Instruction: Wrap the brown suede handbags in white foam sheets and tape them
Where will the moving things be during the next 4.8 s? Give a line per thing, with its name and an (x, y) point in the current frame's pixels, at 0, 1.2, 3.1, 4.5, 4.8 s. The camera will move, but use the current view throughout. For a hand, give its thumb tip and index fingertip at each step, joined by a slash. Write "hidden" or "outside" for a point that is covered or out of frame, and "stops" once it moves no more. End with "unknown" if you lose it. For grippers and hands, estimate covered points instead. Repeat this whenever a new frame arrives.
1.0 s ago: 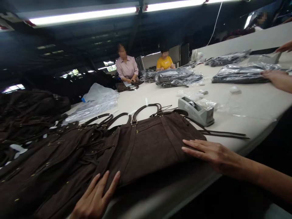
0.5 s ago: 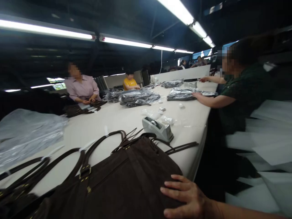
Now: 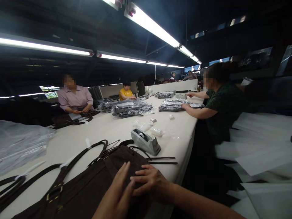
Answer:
brown suede handbag: (94, 189) (86, 195) (97, 181) (110, 182) (113, 181)
left hand: (126, 177)/(127, 161) (129, 165)/(126, 157) (124, 156)/(120, 162) (115, 153)/(112, 151) (120, 154)/(113, 152)
right hand: (139, 194)/(130, 196) (142, 200)/(132, 198) (125, 177)/(125, 175) (139, 177)/(132, 177) (139, 183)/(132, 180)

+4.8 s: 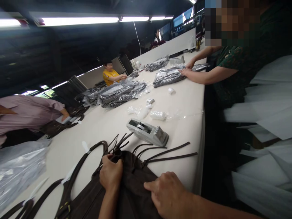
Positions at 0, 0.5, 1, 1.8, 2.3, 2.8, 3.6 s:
brown suede handbag: (120, 196) (123, 197) (118, 195) (123, 189) (123, 190) (113, 196) outside
left hand: (120, 156)/(112, 155) (119, 156)/(113, 152) (118, 156)/(114, 151) (124, 148)/(117, 149) (121, 154)/(116, 149) (124, 153)/(127, 151) (139, 165)/(136, 154)
right hand: (152, 194)/(143, 187) (127, 157)/(127, 158) (123, 163)/(121, 161) (126, 149)/(127, 149) (131, 161)/(123, 163) (122, 149)/(123, 156) (146, 173)/(147, 173)

